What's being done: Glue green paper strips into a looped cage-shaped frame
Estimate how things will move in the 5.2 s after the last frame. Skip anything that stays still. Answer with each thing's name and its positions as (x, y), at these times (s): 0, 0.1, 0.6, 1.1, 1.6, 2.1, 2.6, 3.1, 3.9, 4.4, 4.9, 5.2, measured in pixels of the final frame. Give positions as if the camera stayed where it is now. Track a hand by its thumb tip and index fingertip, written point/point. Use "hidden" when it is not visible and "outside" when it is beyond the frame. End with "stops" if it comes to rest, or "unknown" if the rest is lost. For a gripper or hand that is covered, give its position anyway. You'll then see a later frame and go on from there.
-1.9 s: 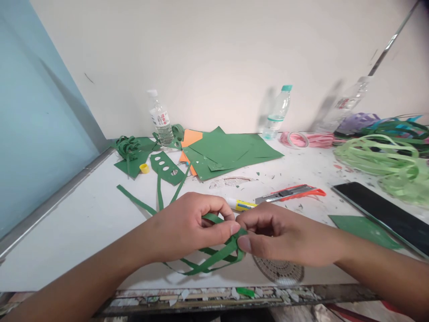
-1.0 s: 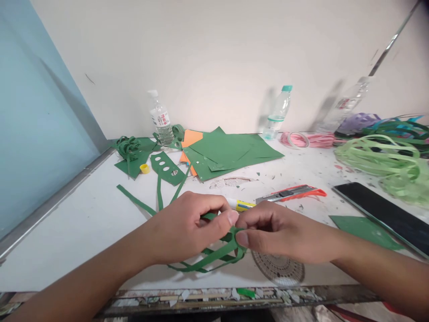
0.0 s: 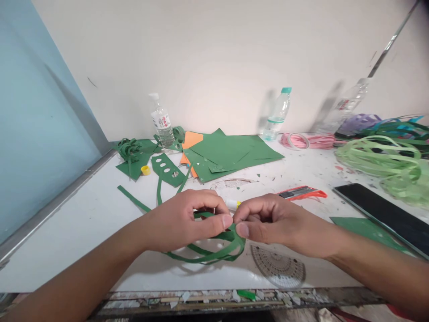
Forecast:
green paper strip cage frame: (204, 243) (203, 243) (203, 239) (203, 240) (200, 233) (199, 244) (198, 246) (206, 244) (215, 254) (217, 244) (215, 238) (213, 237)
yellow glue stick: (235, 205) (235, 205) (235, 205) (235, 205) (235, 205) (235, 205) (235, 205) (235, 205) (235, 205) (249, 207) (256, 189) (258, 188)
left hand: (235, 223)/(225, 234) (235, 226)/(223, 235) (235, 222)/(220, 234) (235, 218)/(221, 234) (211, 179)/(217, 216) (212, 188)/(215, 239) (166, 181)/(179, 205) (83, 251)/(97, 271) (149, 175)/(169, 170) (244, 190)/(234, 206) (232, 175)/(225, 190) (221, 172)/(216, 184)
right hand: (235, 238)/(240, 238) (235, 235)/(238, 235) (234, 229)/(237, 229) (235, 234)/(239, 231) (237, 223)/(238, 226) (237, 245)/(241, 244) (238, 244)/(247, 252) (238, 193)/(237, 221) (242, 190)/(247, 205) (238, 211)/(244, 209) (239, 193)/(246, 196) (240, 193)/(246, 192)

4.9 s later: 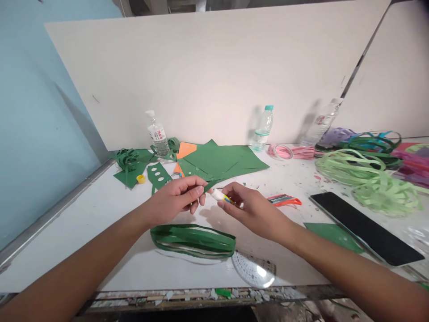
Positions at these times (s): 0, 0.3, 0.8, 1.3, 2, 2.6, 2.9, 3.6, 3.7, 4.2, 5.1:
green paper strip cage frame: (193, 240) (192, 239) (189, 240) (189, 240) (185, 240) (190, 241) (192, 242) (193, 243) (192, 243) (170, 245) (173, 247)
yellow glue stick: (226, 199) (226, 198) (213, 206) (217, 213) (218, 214) (217, 218) (215, 218) (211, 206) (210, 205) (221, 252) (210, 269)
left hand: (209, 187)/(205, 199) (201, 184)/(199, 194) (198, 185)/(199, 190) (201, 188)/(196, 205) (191, 178)/(194, 191) (210, 196)/(202, 213) (213, 200)/(207, 214) (216, 197)/(208, 215) (215, 198)/(206, 215) (217, 254)/(210, 265) (206, 255)/(202, 285)
right hand: (219, 201)/(226, 204) (219, 201)/(226, 201) (218, 201)/(212, 205) (223, 193)/(212, 209) (222, 193)/(210, 209) (222, 198)/(210, 218) (221, 205)/(217, 224) (216, 209)/(210, 212) (216, 209)/(210, 210) (221, 264)/(214, 256) (217, 284)/(205, 261)

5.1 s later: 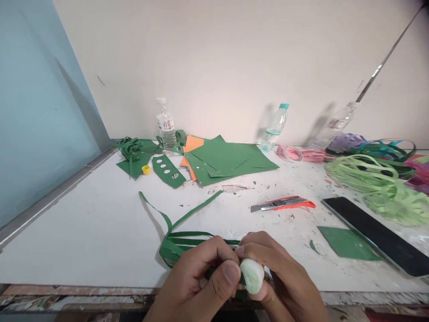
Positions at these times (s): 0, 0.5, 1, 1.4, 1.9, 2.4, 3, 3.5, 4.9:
yellow glue stick: (253, 275) (253, 286) (250, 272) (249, 273) (250, 277) (248, 273) (247, 272) (248, 272) (250, 279)
left hand: (243, 257)/(231, 289) (245, 269)/(227, 290) (244, 269)/(224, 289) (243, 268)/(228, 287) (247, 264)/(226, 283) (246, 270)/(226, 284) (245, 268)/(227, 281) (241, 264)/(226, 282) (238, 274)/(223, 285)
right hand: (249, 290)/(234, 262) (245, 298)/(234, 268) (243, 290)/(235, 260) (243, 286)/(235, 260) (241, 291)/(234, 262) (246, 290)/(232, 268) (254, 290)/(229, 240) (251, 294)/(229, 243) (248, 294)/(233, 251)

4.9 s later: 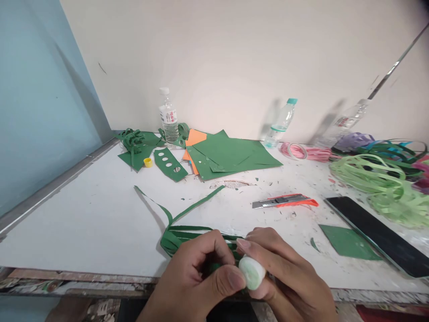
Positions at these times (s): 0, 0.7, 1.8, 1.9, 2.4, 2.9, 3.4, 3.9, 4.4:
green paper strip cage frame: (189, 236) (228, 264) (232, 262) (238, 266) (244, 270) (217, 258) (194, 269) (189, 278) (189, 277)
yellow glue stick: (253, 273) (265, 241) (249, 236) stops
left hand: (242, 267)/(224, 278) (201, 275)/(180, 283) (232, 297)/(230, 306) (233, 285)/(236, 299) (259, 239)/(248, 276) (244, 216)/(242, 223) (225, 231)/(223, 239) (227, 237)/(206, 255) (227, 244)/(210, 257)
right hand: (250, 288)/(237, 245) (258, 250)/(251, 224) (262, 232)/(247, 234) (276, 254)/(254, 251) (288, 267)/(281, 265) (267, 256)/(247, 235) (242, 274)/(207, 218) (237, 282)/(189, 206) (243, 271)/(196, 199)

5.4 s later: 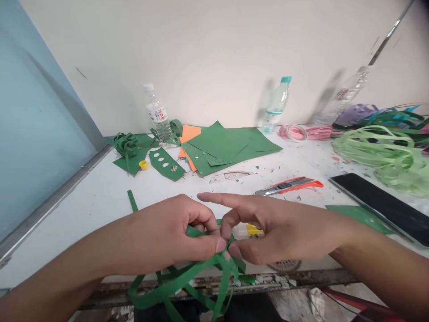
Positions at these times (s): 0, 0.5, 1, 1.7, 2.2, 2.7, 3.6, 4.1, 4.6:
green paper strip cage frame: (188, 279) (188, 280) (188, 278) (188, 274) (186, 273) (187, 270) (184, 272) (199, 268) (211, 284)
right hand: (240, 265)/(197, 198) (236, 260)/(197, 199) (236, 259)/(199, 198) (236, 248)/(200, 196) (236, 251)/(199, 197) (238, 251)/(199, 197) (241, 250)/(200, 196) (260, 251)/(207, 196) (281, 266)/(262, 289)

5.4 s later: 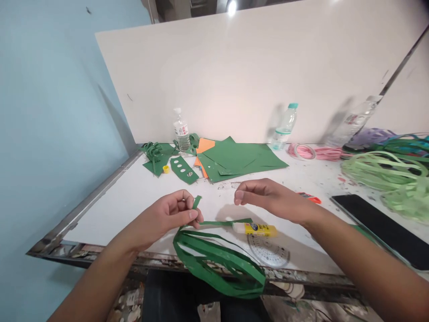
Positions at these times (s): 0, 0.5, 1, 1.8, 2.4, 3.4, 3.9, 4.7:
green paper strip cage frame: (219, 261) (222, 262) (222, 260) (223, 252) (215, 229) (203, 223) stops
yellow glue stick: (256, 230) (248, 224) (256, 189) (257, 185) (255, 185) (255, 205) (254, 206) (247, 201)
left hand: (201, 210)/(190, 212) (222, 214)/(211, 210) (218, 205)/(208, 208) (246, 191)/(237, 211) (240, 196)/(242, 202) (240, 194)/(237, 203) (244, 191)/(236, 203) (245, 195)/(233, 203)
right hand: (236, 198)/(238, 207) (245, 233)/(245, 224) (244, 175)/(245, 185) (252, 166)/(246, 178) (250, 172)/(246, 185) (247, 187)/(244, 207) (245, 189)/(248, 211) (241, 199)/(241, 209)

